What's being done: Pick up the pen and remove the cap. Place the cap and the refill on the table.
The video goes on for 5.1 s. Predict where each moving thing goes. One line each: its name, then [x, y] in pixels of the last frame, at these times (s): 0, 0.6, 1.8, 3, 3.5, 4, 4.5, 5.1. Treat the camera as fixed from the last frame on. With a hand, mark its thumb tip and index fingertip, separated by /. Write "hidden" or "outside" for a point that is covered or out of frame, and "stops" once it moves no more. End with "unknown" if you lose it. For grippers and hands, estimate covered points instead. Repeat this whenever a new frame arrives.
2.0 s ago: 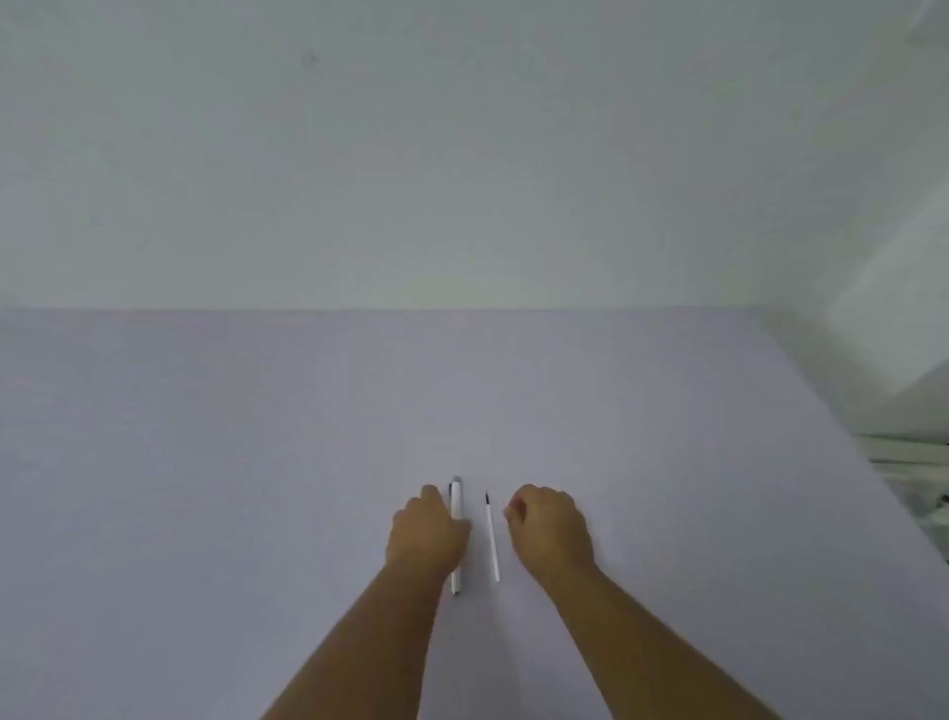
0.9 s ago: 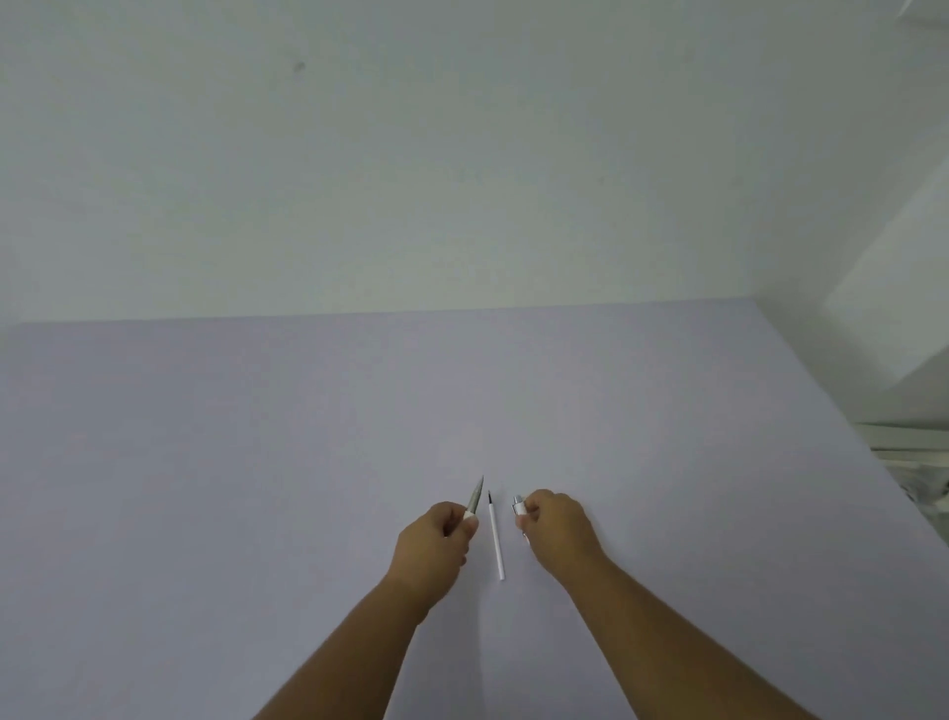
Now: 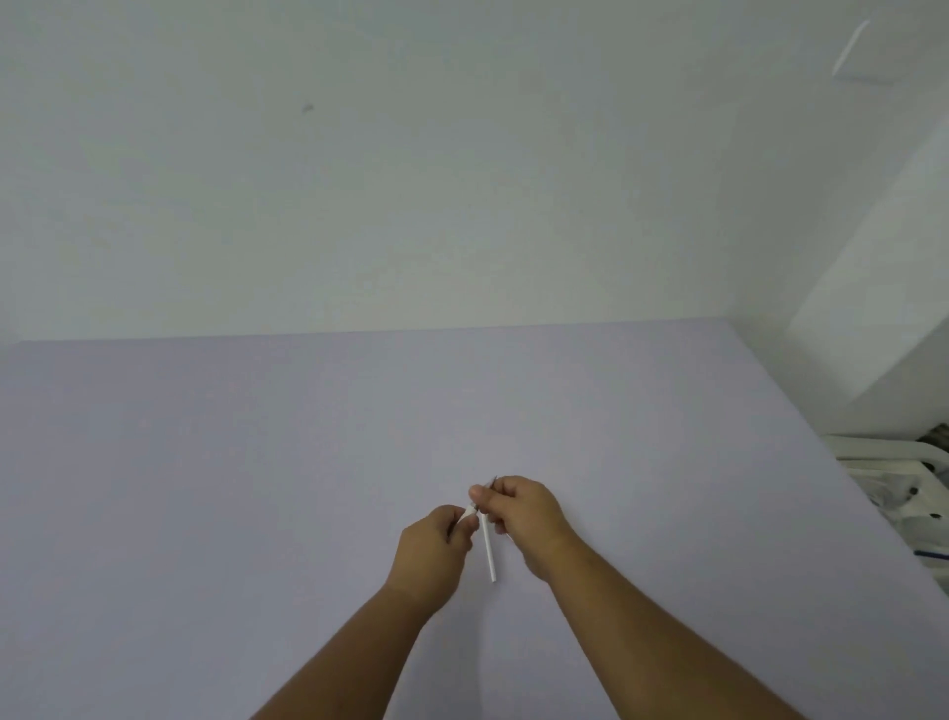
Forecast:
white pen barrel: [455, 524] [450, 533] [454, 526] [451, 527] [437, 534] [434, 535] [444, 536] [445, 540]
silver conical pen tip: [483, 494] [485, 504] [494, 499] [492, 495] [548, 448] [546, 517] [525, 519] [524, 527]
left hand: [468, 510]/[472, 530] [461, 516]/[471, 541] [468, 512]/[473, 535] [463, 512]/[470, 532] [454, 511]/[470, 517] [446, 512]/[463, 517] [455, 513]/[471, 517] [458, 517]/[471, 518]
right hand: [471, 488]/[475, 506] [474, 497]/[472, 498] [481, 501]/[479, 491] [485, 499]/[479, 490] [537, 437]/[532, 434] [553, 525]/[542, 508] [534, 524]/[528, 525] [532, 512]/[526, 504]

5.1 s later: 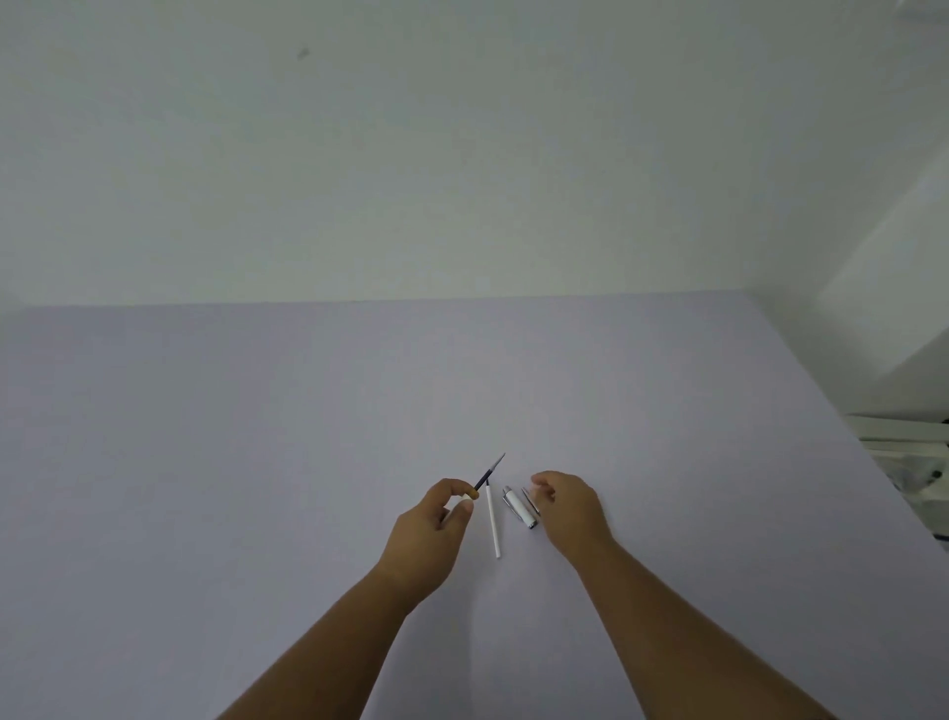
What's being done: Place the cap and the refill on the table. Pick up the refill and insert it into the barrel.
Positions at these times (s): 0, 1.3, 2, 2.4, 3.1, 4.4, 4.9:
white pen barrel: [449, 517] [446, 511] [437, 505] [420, 514] [439, 521] [445, 522] [436, 519]
dark ink refill with yellow band: [476, 488] [552, 493] [544, 495] stops
white ink refill: [492, 520] [492, 520] [492, 520] [479, 513] [493, 472] [468, 500] [457, 499]
left hand: [463, 493]/[476, 495] [460, 492]/[466, 503] [450, 484]/[456, 493] [432, 498]/[440, 505] [450, 507]/[460, 516] [462, 503]/[477, 493] [449, 506]/[466, 495]
right hand: [539, 489]/[533, 480] [539, 487]/[540, 483] [521, 473]/[522, 484] [497, 514]/[491, 509] [498, 465]/[490, 476] [554, 480]/[549, 494] [532, 488]/[542, 494]

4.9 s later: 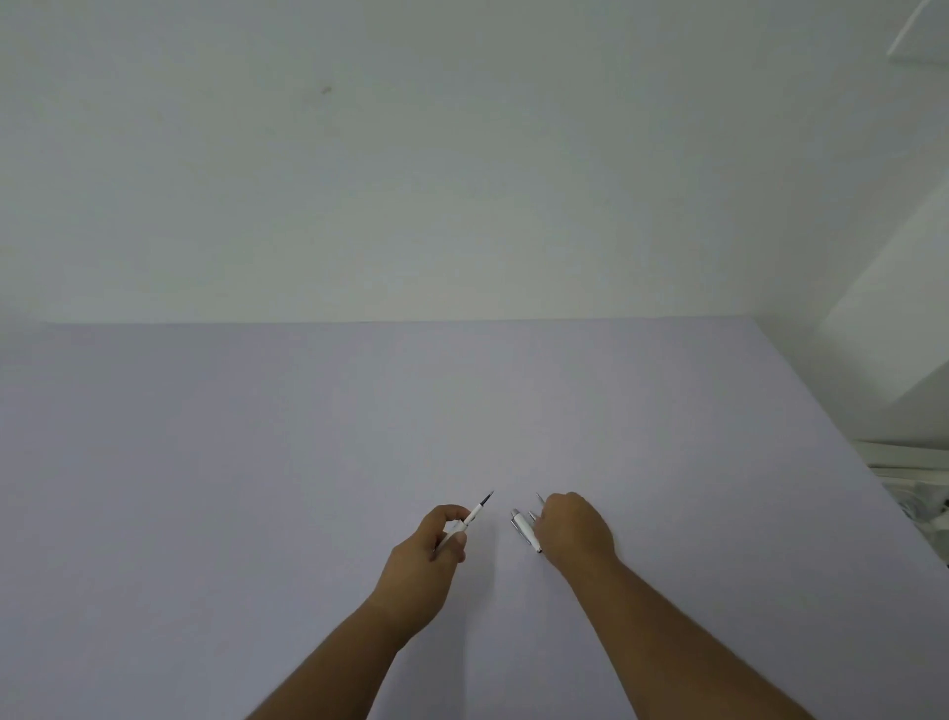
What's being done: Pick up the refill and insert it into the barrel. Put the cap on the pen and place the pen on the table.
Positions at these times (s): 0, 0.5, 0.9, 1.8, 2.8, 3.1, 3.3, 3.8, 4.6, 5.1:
white pen barrel: [445, 542] [456, 535] [465, 538] [475, 520] [482, 526] [484, 526] [483, 526] [487, 526] [487, 525] [461, 528]
silver conical pen tip: [535, 520] [517, 462] [505, 496] [513, 489] [523, 499] [524, 501] [525, 497] [529, 496] [525, 501] [479, 484]
white ink refill: [467, 521] [478, 518] [488, 529] hidden hidden hidden hidden hidden hidden hidden
left hand: [458, 528]/[475, 518] [469, 518]/[484, 507] [481, 519]/[493, 509] [487, 506]/[493, 520] [494, 514]/[500, 529] [496, 514]/[502, 531] [495, 513]/[501, 529] [500, 514]/[506, 533] [491, 517]/[497, 530] [461, 518]/[476, 512]
right hand: [540, 511]/[549, 518] [520, 453]/[516, 456] [507, 485]/[506, 480] [500, 477]/[500, 495] [502, 475]/[515, 505] [507, 478]/[515, 503] [508, 481]/[514, 503] [514, 485]/[510, 499] [507, 491]/[504, 506] [542, 489]/[531, 498]

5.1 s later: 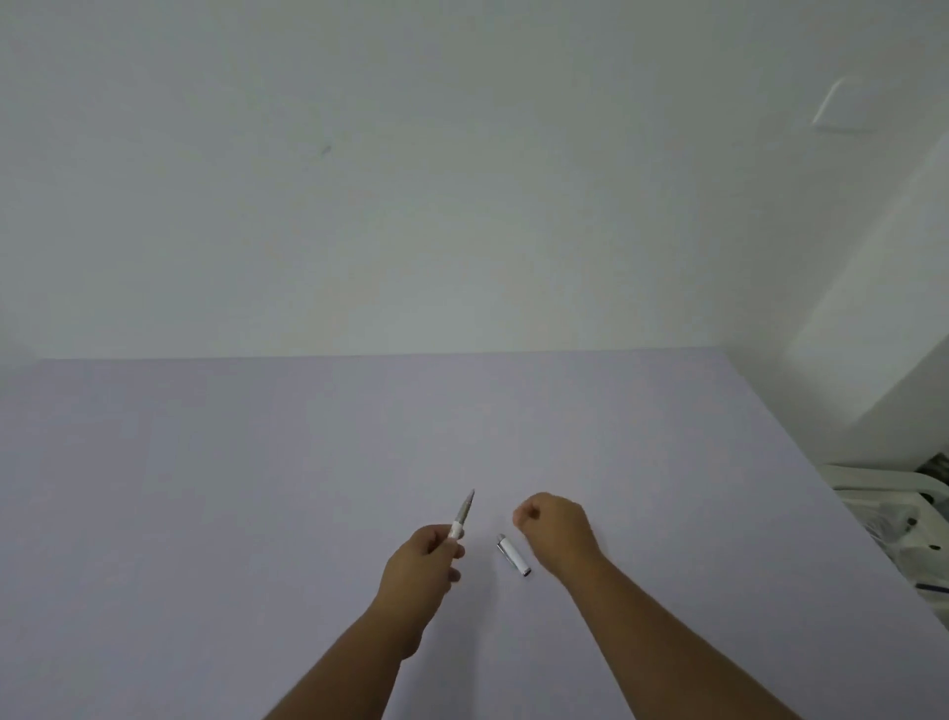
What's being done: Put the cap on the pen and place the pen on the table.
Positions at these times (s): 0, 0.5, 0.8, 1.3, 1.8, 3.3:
white pen barrel: [449, 549] [445, 573] [454, 574] [458, 583] [464, 593] [480, 584]
white pen cap with clip: [513, 555] [495, 520] [487, 460] [472, 504] [480, 516] [476, 524]
left hand: [449, 540]/[463, 534] [452, 549]/[455, 540] [462, 553]/[465, 544] [464, 556]/[469, 550] [472, 566]/[477, 558] [484, 559]/[475, 556]
right hand: [526, 512]/[516, 521] [496, 511]/[500, 519] [488, 450]/[484, 454] [466, 494]/[466, 499] [475, 504]/[474, 507] [518, 555]/[516, 560]

